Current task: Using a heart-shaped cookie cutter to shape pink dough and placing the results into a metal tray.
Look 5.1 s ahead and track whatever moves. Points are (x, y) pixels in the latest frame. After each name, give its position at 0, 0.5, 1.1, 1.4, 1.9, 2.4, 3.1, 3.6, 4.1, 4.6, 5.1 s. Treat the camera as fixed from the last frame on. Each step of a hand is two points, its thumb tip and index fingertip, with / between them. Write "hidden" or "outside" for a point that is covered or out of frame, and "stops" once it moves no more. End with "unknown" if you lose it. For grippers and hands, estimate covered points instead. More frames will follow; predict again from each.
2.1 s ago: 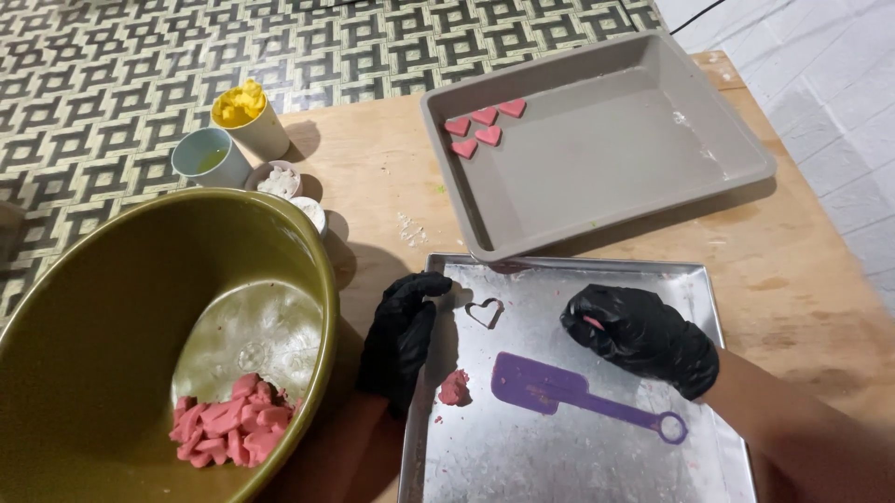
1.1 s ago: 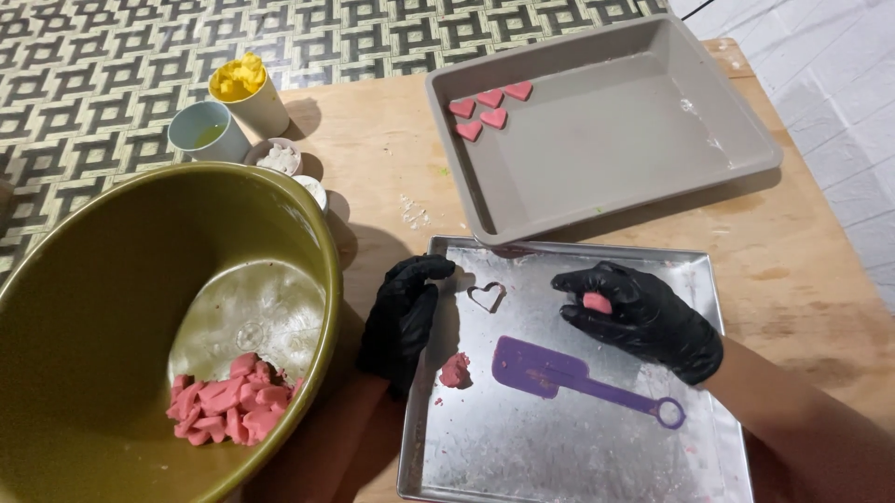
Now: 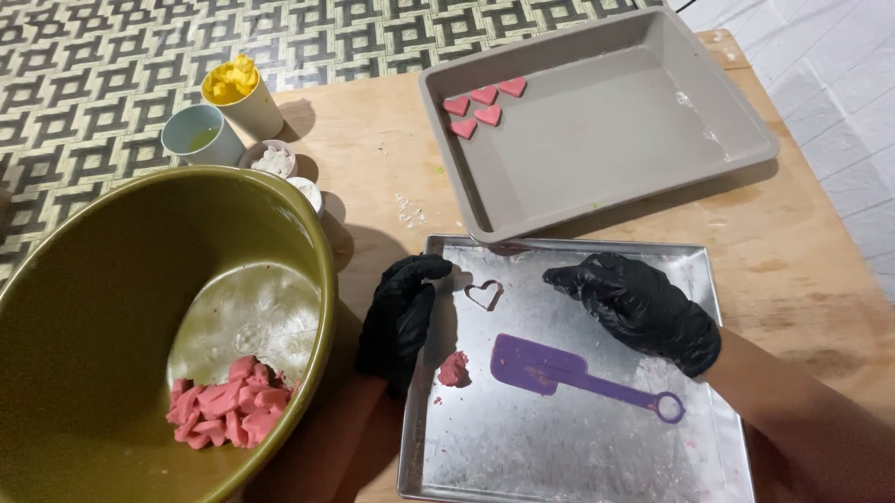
pink dough ball: (594, 297) (595, 302) (591, 294) (587, 295) (579, 295) (570, 303) stops
right hand: (573, 288)/(552, 283) (567, 302)/(567, 291) (566, 296)/(563, 279) (576, 301)/(576, 295) (597, 277)/(569, 263) (580, 331)/(563, 281) (580, 341)/(574, 272) (569, 347)/(561, 280) (568, 358)/(552, 285) (565, 360)/(545, 287) (564, 354)/(550, 278)

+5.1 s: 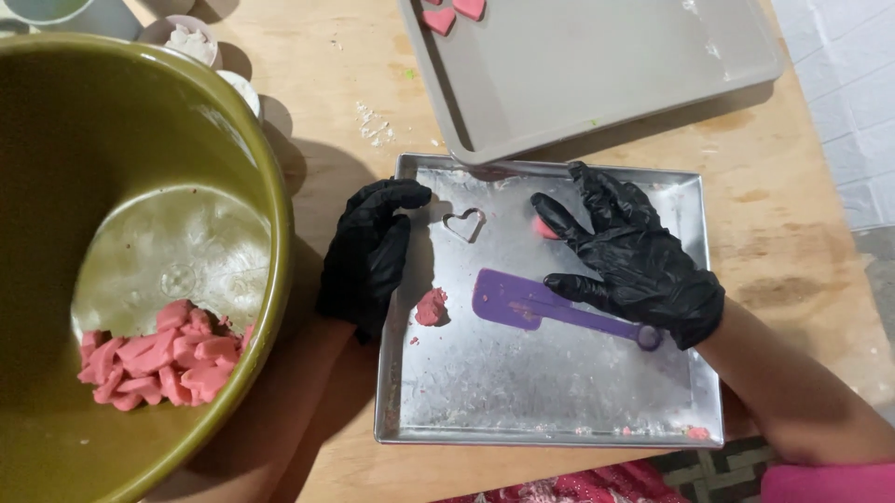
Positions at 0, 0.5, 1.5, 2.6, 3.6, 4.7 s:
pink dough ball: (548, 225) (554, 220) (551, 220) (560, 223) (563, 213) (570, 214)
left hand: (403, 214)/(417, 191) (403, 215)/(415, 192) (393, 214)/(407, 190) (400, 225)/(419, 201) stops
right hand: (544, 280)/(532, 199) (554, 272)/(546, 194) (551, 275)/(544, 197) (555, 280)/(552, 189) (548, 285)/(535, 203) (559, 281)/(549, 192)

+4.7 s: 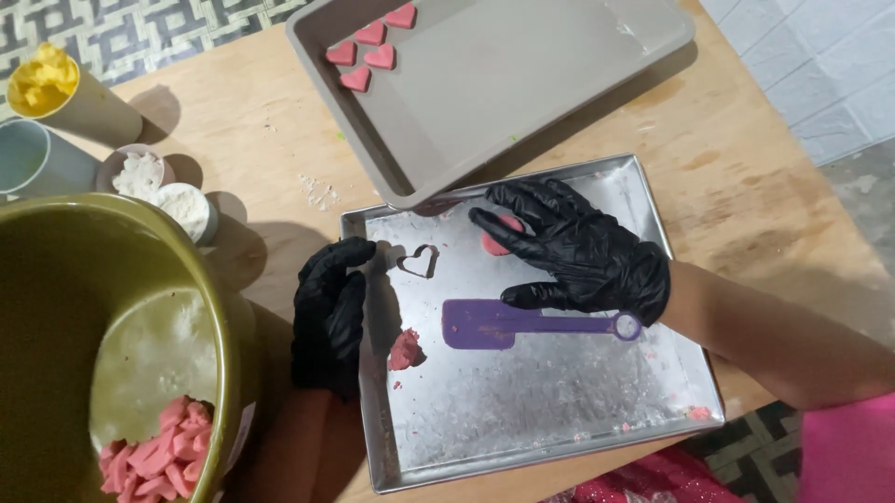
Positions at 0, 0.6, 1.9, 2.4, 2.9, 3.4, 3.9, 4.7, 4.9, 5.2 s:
right hand: (509, 301)/(478, 219) (509, 299)/(481, 224) (507, 286)/(493, 208) (509, 292)/(490, 217) (509, 298)/(484, 222) (503, 295)/(476, 227) (501, 297)/(470, 231) (504, 306)/(469, 239) (506, 307)/(473, 241) (506, 299)/(473, 231)

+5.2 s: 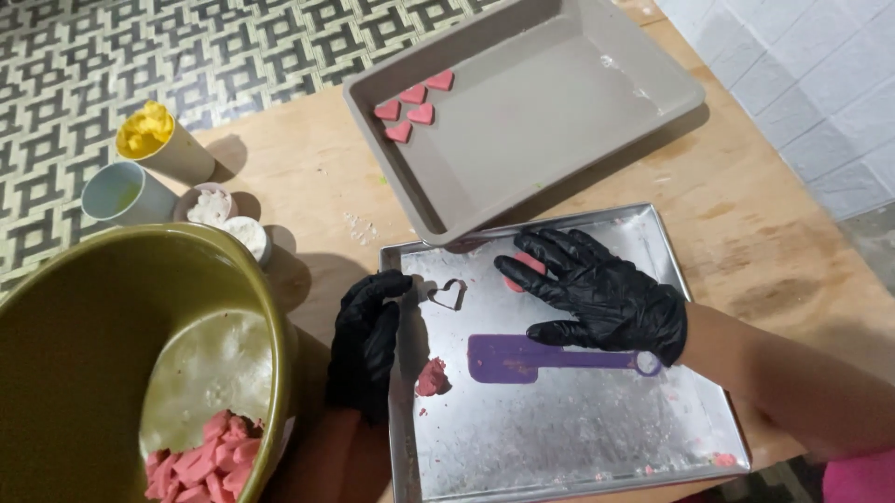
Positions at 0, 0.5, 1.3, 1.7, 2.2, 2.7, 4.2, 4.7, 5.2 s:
heart-shaped metal cookie cutter: (447, 295) (447, 295) (447, 295) (447, 295) (447, 295) (447, 295) (440, 286) (547, 245) (524, 272)
right hand: (532, 335)/(503, 269) (529, 332)/(502, 263) (526, 312)/(511, 242) (522, 312)/(509, 244) (525, 318)/(507, 254) (524, 324)/(497, 259) (442, 301)/(437, 279) (544, 257)/(535, 235) (529, 282)/(514, 248)

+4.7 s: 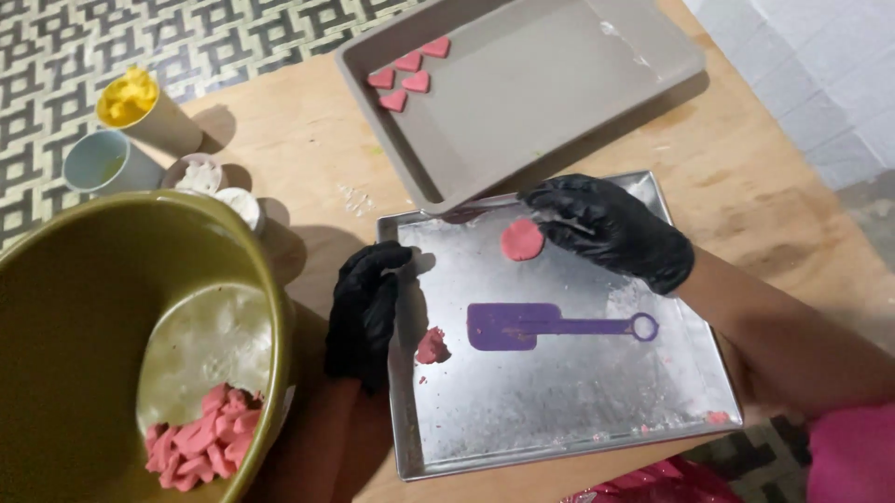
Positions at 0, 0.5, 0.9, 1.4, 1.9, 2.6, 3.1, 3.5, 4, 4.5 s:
heart-shaped metal cookie cutter: (536, 214) (513, 241) (514, 240) (512, 240) (512, 240) (523, 242) stops
purple spatula: (558, 326) (558, 326) (558, 326) (558, 326) (558, 326) (541, 322) (542, 259) (562, 241) (560, 249) (561, 249)
right hand: (533, 226)/(524, 204) (518, 253)/(502, 219) (506, 257)/(491, 218) (510, 253)/(494, 216) (515, 247)/(500, 211) (547, 336)/(529, 295) (556, 276)/(543, 239) (551, 245)/(521, 220) (566, 257)/(524, 239) (561, 259)/(515, 237)

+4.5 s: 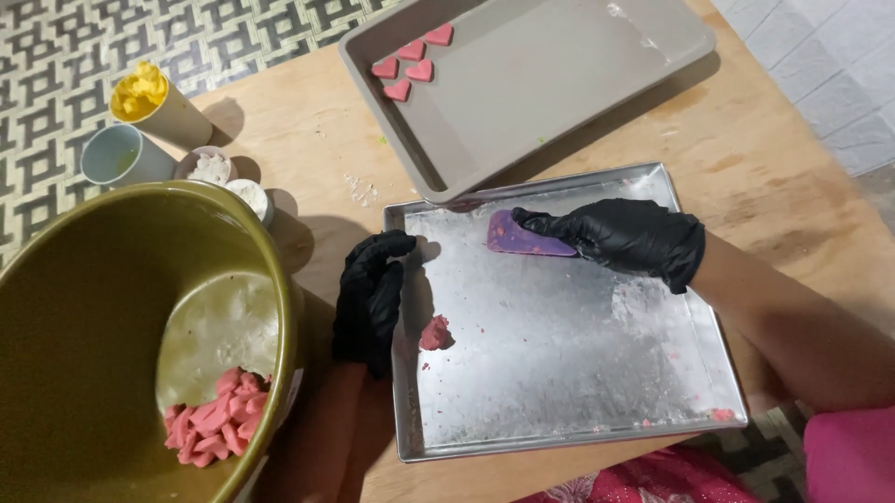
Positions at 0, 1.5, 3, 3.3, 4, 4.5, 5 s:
pink dough ball: (518, 224) (518, 224) (518, 224) (508, 249) (525, 240) (535, 235) (535, 235)
purple spatula: (569, 238) (588, 357) stops
right hand: (568, 247)/(523, 225) (546, 246)/(522, 203) (524, 267)/(502, 211) (519, 281)/(488, 230) (525, 291)/(493, 239) (524, 308)/(491, 261) (538, 247)/(518, 204)

